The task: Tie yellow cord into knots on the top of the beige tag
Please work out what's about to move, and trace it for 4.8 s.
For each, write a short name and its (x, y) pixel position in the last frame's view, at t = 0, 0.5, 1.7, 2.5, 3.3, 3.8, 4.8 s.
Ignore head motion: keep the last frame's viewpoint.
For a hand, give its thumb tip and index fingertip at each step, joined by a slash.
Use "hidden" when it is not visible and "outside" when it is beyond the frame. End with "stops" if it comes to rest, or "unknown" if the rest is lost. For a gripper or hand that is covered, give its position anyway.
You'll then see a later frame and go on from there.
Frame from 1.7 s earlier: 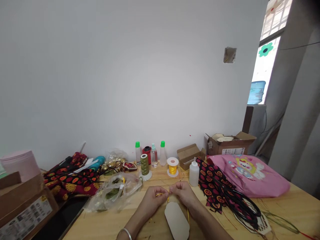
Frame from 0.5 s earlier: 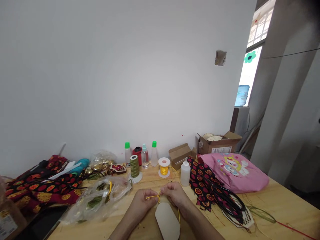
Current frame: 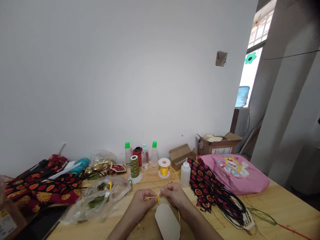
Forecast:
beige wooden tag: (167, 222) (168, 218) (164, 217) (162, 213) (160, 210) (158, 207) (166, 225)
left hand: (158, 198)/(158, 200) (159, 196)/(158, 200) (159, 193)/(160, 196) (157, 193)/(157, 197) (157, 191)/(158, 202) (156, 190)/(155, 201) (157, 193)/(158, 200)

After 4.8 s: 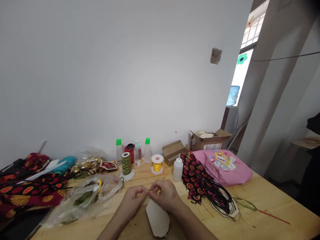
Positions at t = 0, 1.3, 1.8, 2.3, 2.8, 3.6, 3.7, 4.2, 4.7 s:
beige wooden tag: (158, 219) (158, 220) (158, 220) (157, 220) (155, 216) (153, 211) (153, 214) (154, 220) (155, 226)
yellow cord: (149, 192) (150, 191) (149, 191) (148, 193) (149, 192) (147, 193) (147, 193) (146, 198) (147, 199)
right hand: (150, 192)/(149, 191) (147, 196)/(148, 191) (147, 194)/(150, 193) (148, 192)/(151, 193) (147, 191)/(147, 193) (145, 192)/(149, 198) (144, 193)/(149, 198) (143, 195)/(147, 200) (143, 198)/(149, 199)

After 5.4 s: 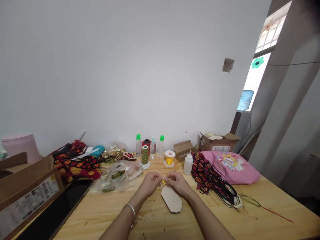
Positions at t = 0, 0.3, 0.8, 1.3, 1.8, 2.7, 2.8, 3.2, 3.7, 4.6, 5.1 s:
left hand: (163, 176)/(163, 184) (164, 175)/(162, 184) (166, 177)/(165, 184) (166, 178)/(165, 182) (166, 177)/(164, 178) (166, 178)/(164, 179) (166, 178)/(164, 179) (166, 178)/(163, 179) (166, 179)/(163, 173) stops

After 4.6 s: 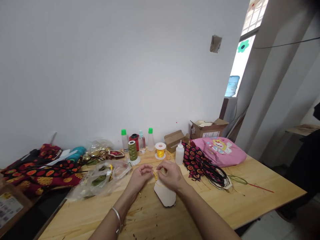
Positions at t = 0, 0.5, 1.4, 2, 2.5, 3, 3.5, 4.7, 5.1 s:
left hand: (154, 174)/(152, 168) (155, 173)/(153, 168) (155, 174)/(155, 173) (152, 172)/(153, 168) (155, 171)/(155, 172) (155, 171)/(155, 171) (157, 174)/(157, 175) stops
right hand: (159, 172)/(157, 171) (156, 172)/(155, 171) (160, 177)/(160, 178) (157, 170)/(159, 165) (160, 171)/(157, 174) (161, 166)/(161, 169) (161, 167)/(160, 169) (157, 172)/(155, 174) (158, 171)/(157, 174)

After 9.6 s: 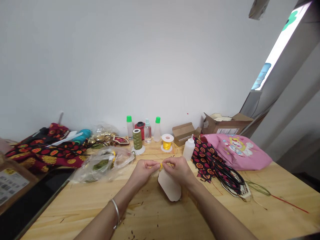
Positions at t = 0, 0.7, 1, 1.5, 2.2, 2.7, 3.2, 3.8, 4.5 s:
beige wooden tag: (170, 186) (171, 186) (171, 189) (172, 192) (167, 196) (161, 203) (160, 204) (160, 202) (175, 205)
yellow cord: (162, 165) (162, 166) (161, 168) (162, 166) (161, 169) (162, 172) (162, 173) (161, 173) (163, 176)
left hand: (161, 165)/(163, 165) (161, 167)/(163, 168) (162, 166)/(161, 171) (160, 165)/(158, 172) (161, 166)/(160, 171) (162, 169)/(161, 175) (163, 173)/(163, 178) (161, 169)/(158, 178) (163, 173)/(160, 182)
right hand: (165, 164)/(161, 165) (164, 163)/(162, 164) (162, 165)/(161, 166) (161, 171)/(159, 169) (162, 170)/(163, 174) (160, 177)/(165, 182) (161, 179)/(165, 182) (163, 182)/(162, 181) (167, 181)/(167, 182)

